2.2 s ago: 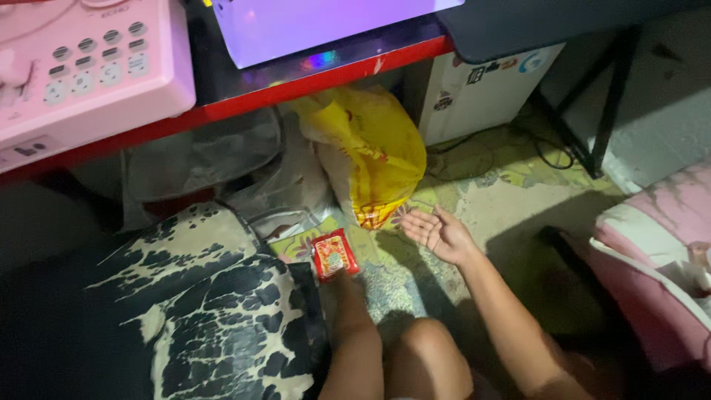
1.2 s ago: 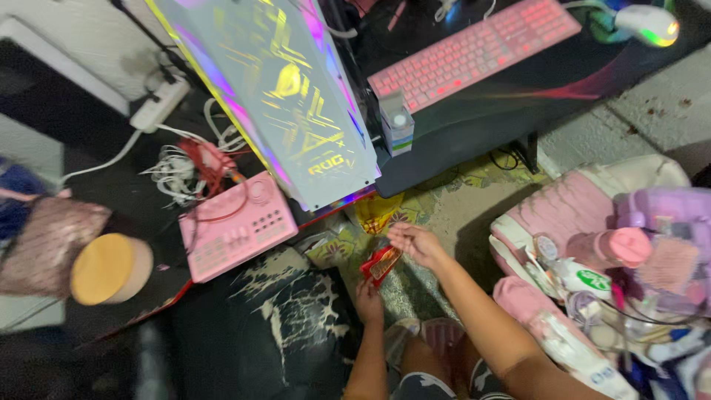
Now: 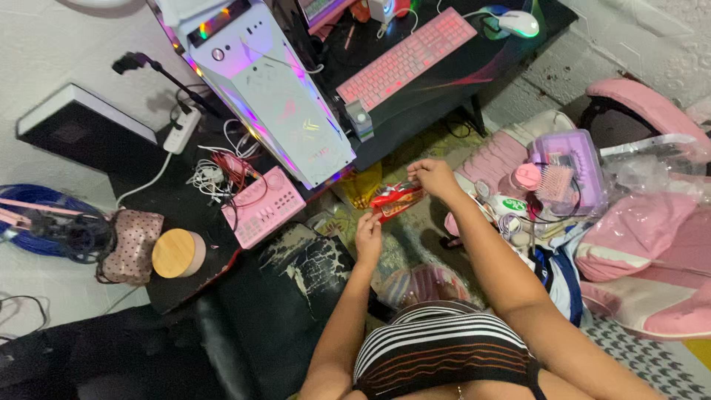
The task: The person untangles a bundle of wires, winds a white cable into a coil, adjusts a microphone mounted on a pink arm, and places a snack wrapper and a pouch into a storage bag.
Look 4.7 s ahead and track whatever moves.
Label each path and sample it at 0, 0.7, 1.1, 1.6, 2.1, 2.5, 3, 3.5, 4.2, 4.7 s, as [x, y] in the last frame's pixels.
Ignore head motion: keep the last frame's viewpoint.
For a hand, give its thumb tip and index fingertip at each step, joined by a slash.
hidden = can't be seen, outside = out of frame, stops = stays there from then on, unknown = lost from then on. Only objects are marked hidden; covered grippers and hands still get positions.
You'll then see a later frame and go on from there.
red snack wrapper: [397, 200] [393, 199] [387, 196] [394, 171] [442, 134] [556, 143] [615, 187] [610, 183] [612, 178] hidden
left hand: [377, 222]/[379, 214] [376, 219]/[379, 211] [367, 215]/[369, 209] [364, 192]/[367, 185] [380, 173]/[381, 162] [406, 163]/[410, 153] [418, 158]/[422, 150] [410, 160]/[413, 151] [384, 155]/[383, 145] [338, 178]/[330, 173]
right hand: [419, 171]/[410, 170] [411, 167]/[402, 164] [422, 159]/[416, 147] [423, 170]/[423, 162] [469, 153]/[470, 149] [555, 178]/[560, 180] [596, 213]/[604, 217] [585, 202]/[590, 205] [496, 119]/[491, 119] [402, 128]/[394, 127]

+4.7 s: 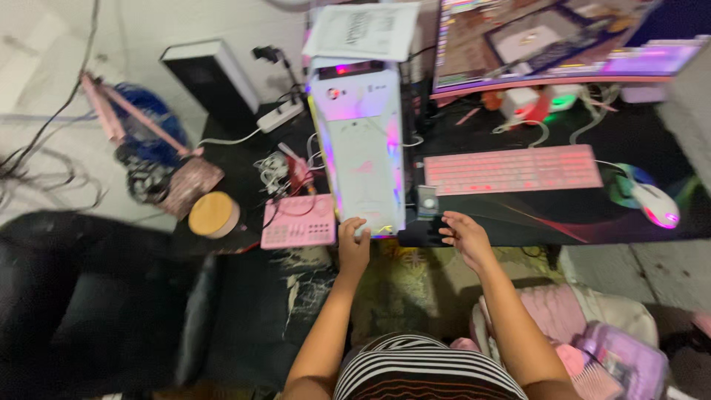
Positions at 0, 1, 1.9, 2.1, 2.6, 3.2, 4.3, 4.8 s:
pink audio mixer: [299, 221] [286, 215] [286, 214] [281, 218] stops
left hand: [368, 230]/[364, 222] [270, 227]/[260, 216] [248, 215]/[238, 205] [245, 205]/[237, 196] [255, 196]/[249, 186] [267, 180]/[259, 172] [276, 191]/[275, 181] [278, 192]/[275, 181]
right hand: [451, 220]/[446, 214] [330, 221]/[326, 215] [302, 209]/[303, 203] [292, 191]/[292, 185] [274, 148]/[275, 143] [283, 161]/[288, 162] [283, 160]/[287, 156] [281, 147]/[293, 147]

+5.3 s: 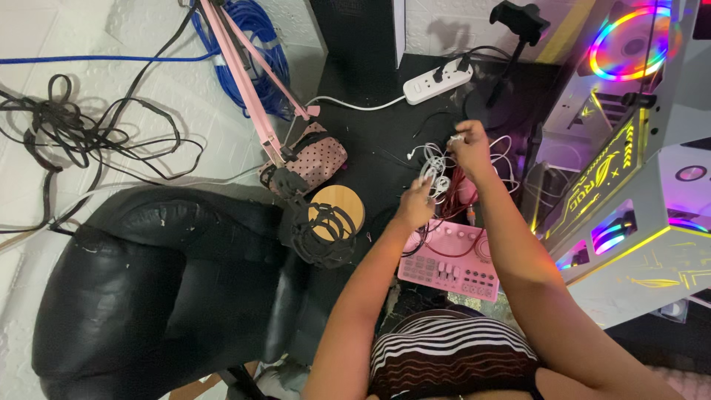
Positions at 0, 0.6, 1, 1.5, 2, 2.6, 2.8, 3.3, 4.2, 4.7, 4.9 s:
round container with wooden lid: [336, 212] [336, 212] [336, 212] [354, 205] [376, 181] [381, 187] stops
tangled white cables: [432, 170] [436, 173] [439, 178] [439, 178] [427, 179] [416, 183] stops
left hand: [431, 199]/[429, 177] [459, 222]/[460, 201] [395, 211]/[403, 202] [370, 225]/[351, 198] [400, 199]/[361, 167] [387, 185]/[350, 165] [389, 188]/[349, 166] [399, 206]/[363, 168] [384, 196]/[350, 177] [386, 199]/[351, 180] [386, 200]/[361, 190]
right hand: [453, 143]/[458, 131] [422, 180]/[417, 178] [425, 188]/[425, 179] [427, 188]/[426, 188] [424, 185]/[424, 180] [404, 184]/[405, 179] [399, 188]/[399, 184] [409, 177]/[411, 176] [400, 178]/[403, 163] [401, 180]/[403, 166] [400, 179]/[405, 176]

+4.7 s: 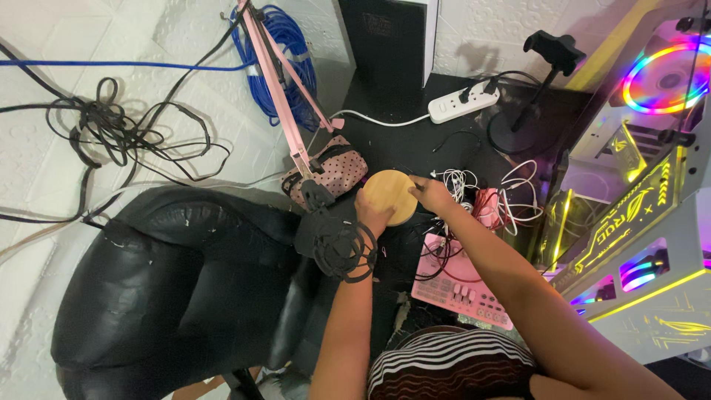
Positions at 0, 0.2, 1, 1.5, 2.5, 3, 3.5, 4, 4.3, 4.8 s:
round container with wooden lid: [389, 197] [390, 197] [391, 179] [394, 172] [403, 173] [409, 147] [404, 104] [403, 111] [412, 120] [417, 143]
pink polka-dot pouch: [330, 173] [330, 173] [330, 173] [330, 173] [330, 173] [323, 174] [323, 169] [329, 158] [329, 153] [335, 171]
left hand: [394, 209]/[360, 188] [394, 209]/[370, 198] [380, 190]/[378, 185] [384, 182]/[380, 179] [385, 179]/[381, 173] [364, 163]/[352, 153] [336, 172]/[302, 166] [330, 179]/[307, 171] [332, 179]/[315, 175] [329, 192]/[320, 192]
right hand: [410, 190]/[412, 176] [408, 189]/[414, 186] [421, 190]/[420, 169] [472, 143]/[469, 132] [417, 170]/[427, 184] [426, 148]/[427, 159] [410, 113]/[416, 122] [417, 118]/[421, 128] [426, 127]/[427, 138] [432, 149]/[435, 161]

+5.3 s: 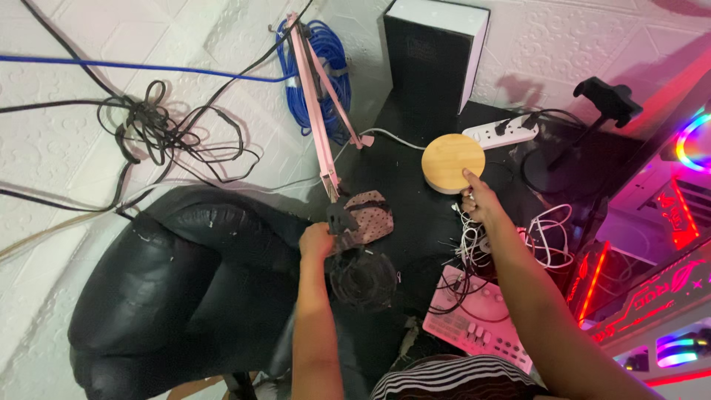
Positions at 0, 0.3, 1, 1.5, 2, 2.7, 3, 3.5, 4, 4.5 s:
round container with wooden lid: [453, 163] [462, 161] [465, 162] [477, 167] [493, 164] [507, 153] [486, 140] [428, 167] [455, 165] [459, 162]
pink polka-dot pouch: [361, 220] [355, 223] [337, 230] [337, 230] [337, 230] [337, 230] [337, 230] [340, 228] [334, 222] [334, 226]
left hand: [330, 232]/[331, 228] [327, 229]/[326, 225] [394, 215]/[390, 202] [400, 196]/[392, 197] [447, 219]/[451, 200] [434, 258]/[436, 229] [388, 226]/[390, 212] [347, 211]/[322, 196] [326, 222]/[317, 205] [327, 223]/[322, 211]
right hand: [465, 171]/[467, 181] [476, 168]/[477, 179] [480, 171]/[479, 181] [494, 179]/[490, 187] [507, 179]/[502, 185] [516, 164]/[511, 181] [492, 149]/[485, 169] [432, 169]/[430, 183] [458, 167]/[447, 179] [460, 165]/[447, 176]

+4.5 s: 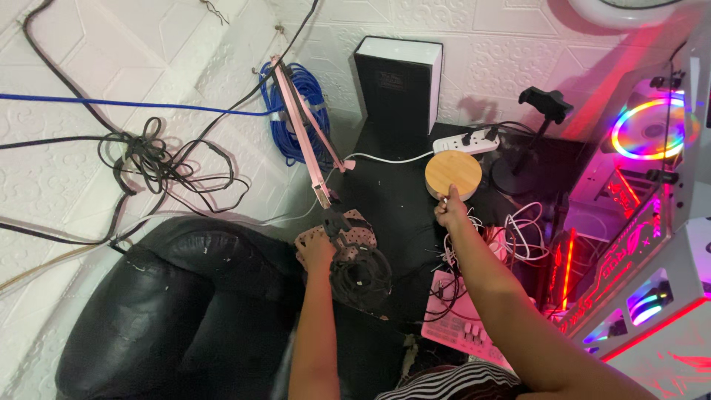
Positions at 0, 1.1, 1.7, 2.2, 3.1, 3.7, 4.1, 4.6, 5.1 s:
round container with wooden lid: [453, 176] [454, 157] [455, 158] [455, 154] [455, 154] [471, 155] [474, 162] [502, 163] [502, 163]
pink polka-dot pouch: [337, 239] [341, 237] [341, 237] [340, 233] [341, 232] [342, 234] [354, 236] [458, 277] outside
left hand: [328, 240]/[323, 228] [339, 251]/[319, 233] [336, 240]/[323, 223] [334, 239]/[322, 226] [332, 234]/[318, 226] [334, 243]/[306, 220] [334, 247]/[326, 238] [396, 266]/[390, 258] [452, 328]/[447, 316]
right hand: [454, 178]/[442, 189] [449, 159]/[438, 171] [451, 191]/[456, 193] [484, 171]/[490, 169] [425, 194]/[424, 187] [444, 187]/[451, 180] [455, 191]/[461, 179] [479, 239]/[478, 225] [601, 294]/[583, 291]

